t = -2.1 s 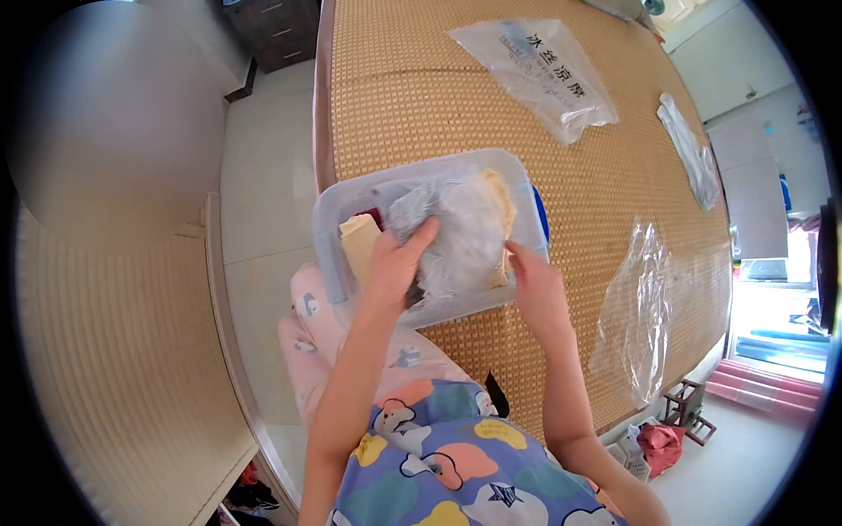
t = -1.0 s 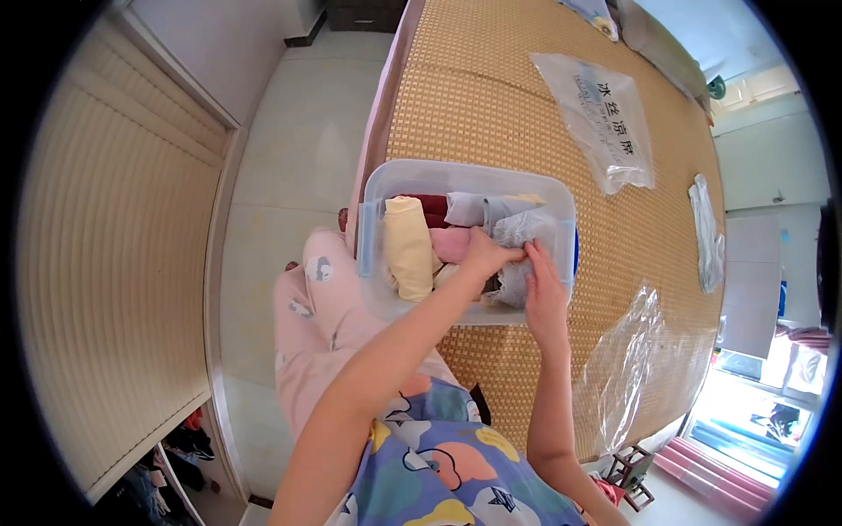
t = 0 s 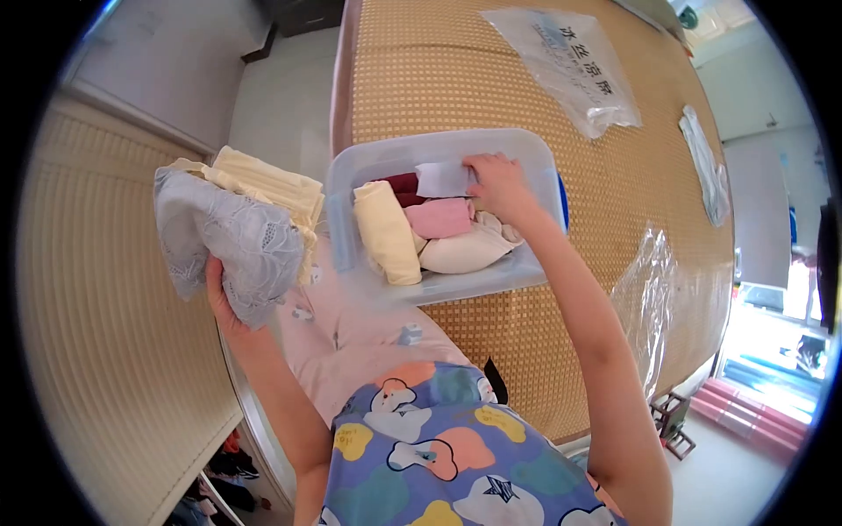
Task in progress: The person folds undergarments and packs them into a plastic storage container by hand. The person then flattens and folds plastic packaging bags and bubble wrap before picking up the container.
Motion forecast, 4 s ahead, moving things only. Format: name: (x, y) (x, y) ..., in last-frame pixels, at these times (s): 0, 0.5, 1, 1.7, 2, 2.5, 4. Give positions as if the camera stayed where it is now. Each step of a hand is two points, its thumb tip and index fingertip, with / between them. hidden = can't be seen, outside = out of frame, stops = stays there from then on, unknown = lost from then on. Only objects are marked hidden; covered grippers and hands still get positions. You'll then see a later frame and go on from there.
stack of gray lace and yellow bras: (239, 230) (240, 230) (243, 230) (279, 220) (278, 224) (273, 229) (284, 224)
rolled lavender underwear: (445, 179) (458, 168) (378, 224) (367, 189) (373, 224) stops
rolled pink underwear: (439, 217) (439, 217) (439, 217) (439, 217) (415, 216) (413, 224) (396, 223)
left hand: (209, 255)/(224, 225) (211, 260)/(222, 227) (214, 266)/(226, 227) (251, 248)/(264, 219) (248, 250)/(267, 218) (236, 258)/(258, 223) (247, 251)/(268, 218)
right hand: (473, 188)/(470, 162) (473, 195)/(486, 176) (390, 243)/(395, 204) (379, 251)/(362, 212) (422, 219)/(420, 191) (420, 225)/(424, 213) (413, 258)/(393, 211)

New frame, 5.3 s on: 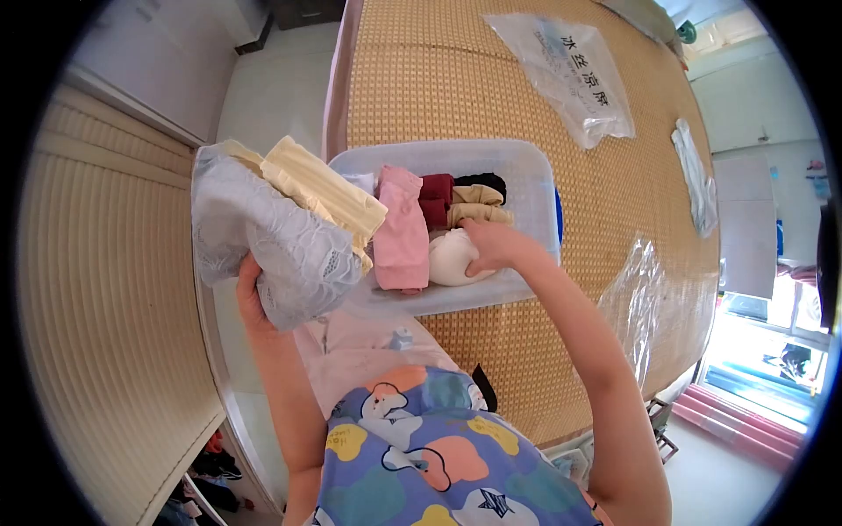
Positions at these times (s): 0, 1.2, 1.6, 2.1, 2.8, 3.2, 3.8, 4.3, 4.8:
stack of gray lace and yellow bras: (283, 227) (301, 224) (306, 222) (324, 225) (317, 227) (325, 226) (320, 228) (257, 238) (238, 240)
folded white bra: (457, 256) (558, 197) (534, 210) (491, 222) (481, 224) (486, 248) (487, 257) stops
rolled tan underwear bundle: (479, 205) (479, 205) (479, 205) (479, 205) (479, 205) (479, 205) (458, 213) (459, 215) (456, 193)
left hand: (250, 257)/(267, 222) (267, 253)/(284, 223) (264, 251)/(284, 218) (277, 251)/(300, 221) (275, 257)/(297, 228) (291, 255)/(303, 226) (278, 260)/(300, 230) (229, 270)/(242, 237) (212, 270)/(227, 234)
right hand: (470, 274)/(469, 235) (543, 236)/(561, 211) (525, 233)/(540, 210) (498, 238)/(520, 210) (495, 251)/(502, 236) (484, 213)/(480, 201) (475, 203)/(479, 196) (480, 214)/(470, 198) (464, 196)/(481, 167)

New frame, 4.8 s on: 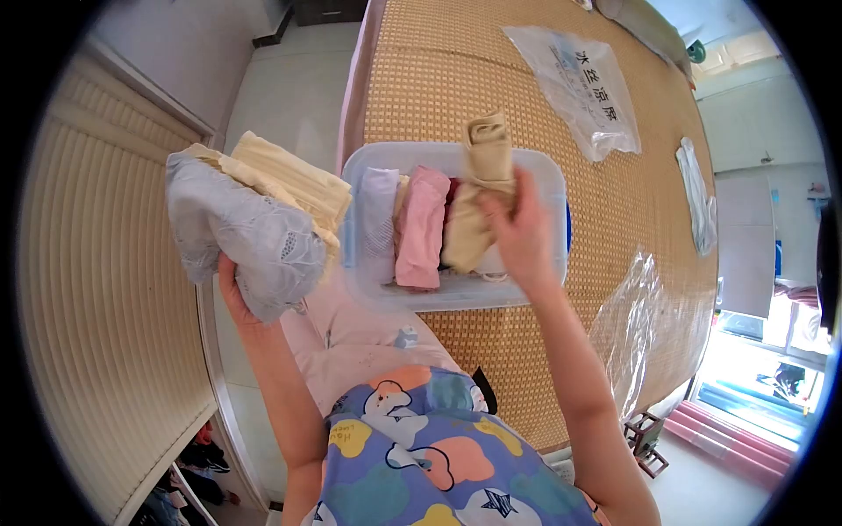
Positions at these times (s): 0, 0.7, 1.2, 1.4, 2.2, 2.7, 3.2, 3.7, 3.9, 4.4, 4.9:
stack of gray lace and yellow bras: (254, 224) (398, 209) (513, 230) (512, 215) (498, 220) stops
rolled lavender underwear: (379, 217) (379, 217) (379, 217) (379, 217) (379, 217) (386, 179) (403, 194) (399, 199) (396, 192) (433, 202) (390, 288)
rolled pink underwear: (421, 227) (421, 227) (421, 227) (421, 227) (433, 213) (445, 198) (449, 189) (444, 190) (433, 186) hidden hidden
folded white bra: (492, 264) (503, 230) hidden hidden hidden hidden hidden hidden hidden hidden hidden
rolled tan underwear bundle: (479, 191) (426, 208) (395, 218) (395, 218) (398, 231) (417, 212) (432, 227) (430, 228) (427, 237) (438, 258) hidden
rolled burgundy underwear bundle: (453, 192) (453, 192) (453, 192) (453, 192) (453, 192) (453, 192) (453, 192) (453, 192) (453, 192) (453, 192) (388, 220)
rolled pale yellow underwear: (400, 204) hidden hidden hidden hidden hidden (389, 207) (387, 205) (391, 212) (402, 230) (413, 250)
left hand: (223, 253)/(240, 218) (360, 237)/(368, 209) (510, 234)/(501, 219) (510, 230)/(501, 216) (381, 238)/(368, 204) (413, 246)/(402, 198) (425, 247)/(384, 204) (433, 244)/(379, 210) (439, 229)/(373, 188) (446, 235)/(430, 197) (457, 270)/(458, 240)
right hand: (483, 196)/(499, 170) (500, 247)/(492, 217) (576, 280)/(567, 255) (519, 250)/(515, 217) (443, 244)/(453, 220) (431, 238)/(452, 206) (439, 232)/(448, 200) (445, 241)/(444, 216) (464, 202)/(457, 182) (465, 215)/(451, 203) (415, 222)/(395, 196)

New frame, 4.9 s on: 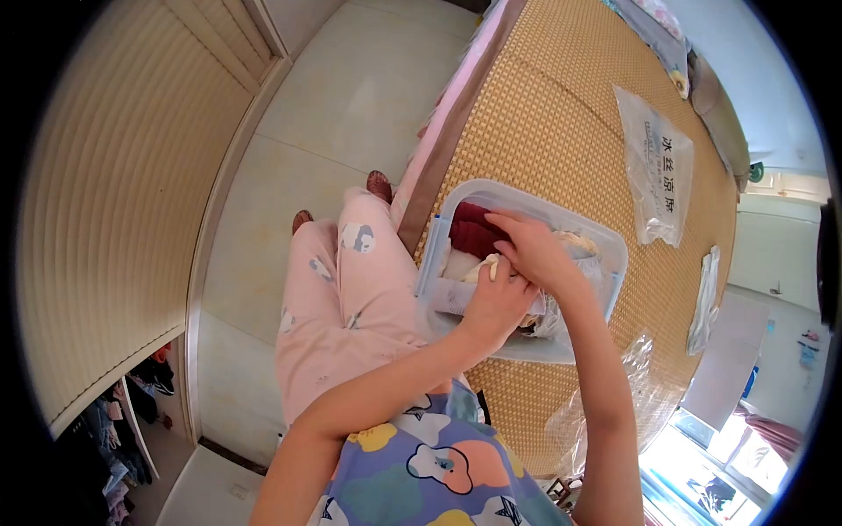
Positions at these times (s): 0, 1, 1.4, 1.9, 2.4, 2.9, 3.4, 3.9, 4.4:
rolled lavender underwear: (454, 297) (453, 295) (452, 293) (484, 219) (473, 233) (488, 249) (499, 215) stops
rolled pink underwear: hidden (529, 267) (534, 264) (537, 236) stops
rolled tan underwear bundle: hidden hidden (525, 314) (508, 264) (518, 271) (525, 258) (531, 245) (520, 240) (509, 235)
rolled burgundy underwear bundle: (476, 231) (625, 303) (599, 320) (581, 315) (578, 316) (527, 284) (495, 269) (511, 268) (480, 245)
rolled pale yellow underwear: (484, 268) (477, 267) (481, 263) (457, 225) (454, 222) hidden hidden hidden hidden
left hand: (517, 303)/(530, 276) (516, 300)/(530, 269) (504, 299)/(528, 262) (474, 264)/(486, 233) (500, 259)/(509, 235) (463, 255)/(475, 220) (478, 271)/(484, 239) (496, 263)/(492, 231) (455, 275)/(466, 238)
right hand: (501, 245)/(493, 212) (656, 319)/(660, 273) (625, 333)/(627, 283) (592, 314)/(597, 292) (591, 310)/(594, 289) (515, 278)/(564, 246) (492, 286)/(518, 259) (513, 294)/(544, 265) (472, 284)/(507, 247)

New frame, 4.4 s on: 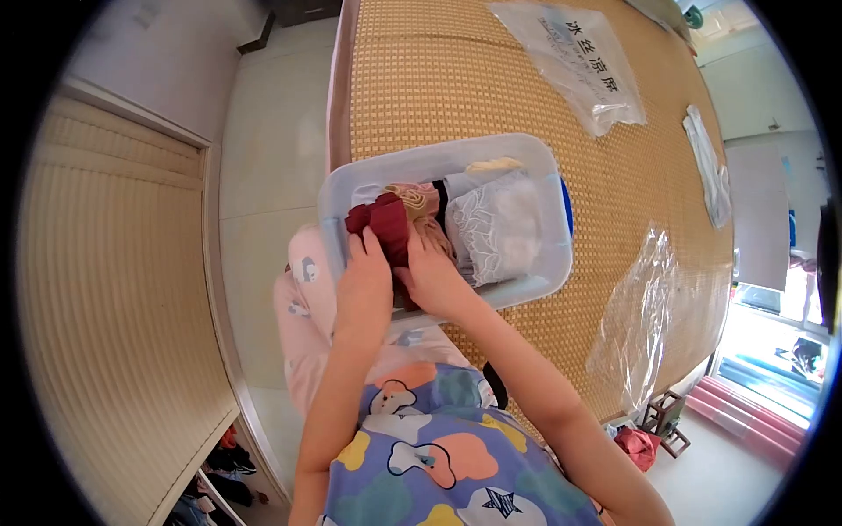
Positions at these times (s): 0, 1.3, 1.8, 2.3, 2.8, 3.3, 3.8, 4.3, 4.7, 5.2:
stack of gray lace and yellow bras: (493, 224) (481, 220) (484, 218) (465, 21) stops
rolled pink underwear: (428, 197) (423, 191) (393, 189) hidden hidden hidden hidden hidden hidden hidden
rolled tan underwear bundle: (416, 204) (419, 206) (446, 265) (413, 25) stops
rolled burgundy underwear bundle: (383, 230) (376, 25) stops
clear plastic storage container: (445, 231) (445, 231) (445, 231) (451, 225) (447, 192) (433, 34) (432, 31) (431, 15) (429, 28) (429, 28)
printed plastic packaging bag: (576, 63) (576, 63) (576, 63) (576, 63) (576, 63) (576, 63) (576, 63) (576, 63) (576, 63) (586, 82)
left hand: (375, 268)/(367, 230) (435, 264)/(435, 247) (446, 221)/(437, 205) (493, 240)/(481, 185) (503, 341)/(527, 321) (437, 238)/(434, 182) stops
right hand: (403, 267)/(417, 216) (498, 223)/(500, 181) (498, 222)/(502, 184) (552, 248)/(572, 230) (534, 238)/(524, 221) (487, 74)/(478, 71) (547, 80)/(539, 82) (515, 24)/(527, 9) (470, 24)/(468, 20) (571, 140)/(575, 138)

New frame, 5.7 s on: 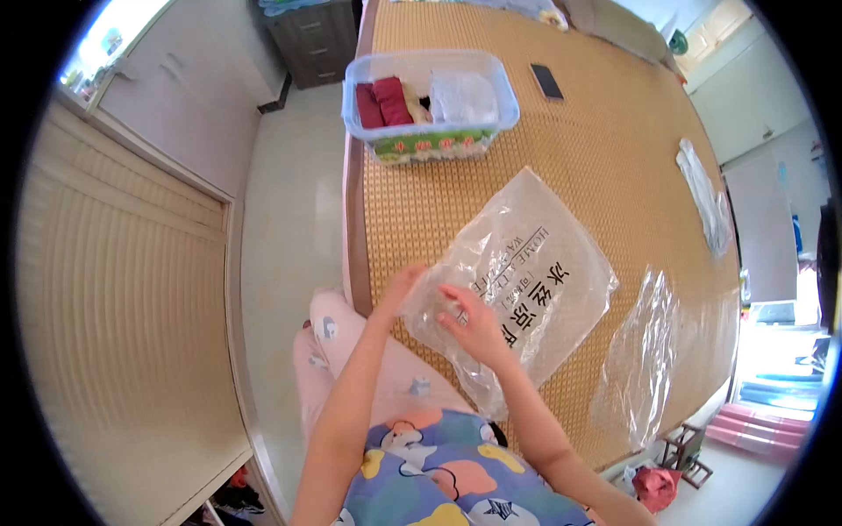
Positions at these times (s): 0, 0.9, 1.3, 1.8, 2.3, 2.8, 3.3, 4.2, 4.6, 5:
printed plastic packaging bag: (520, 283) (510, 300) (480, 307) (479, 288) (487, 284) (478, 262) (454, 268) (412, 292) (381, 286) (378, 297)
left hand: (429, 279)/(427, 265) (415, 318)/(416, 307) (376, 326)/(374, 314) (344, 286)/(355, 277) (354, 286)/(359, 282) (343, 292)/(346, 294) (319, 314)/(322, 308) (312, 343)/(308, 339) (318, 371)/(300, 351) (331, 400)/(312, 377)
right hand: (442, 318)/(442, 294) (501, 300)/(493, 277) (508, 228)/(519, 222) (547, 212)/(559, 210) (557, 214)/(565, 213) (499, 306)/(493, 293) (482, 388)/(473, 357) (395, 413)/(390, 400) (469, 363)/(454, 343) (471, 334)/(462, 324)

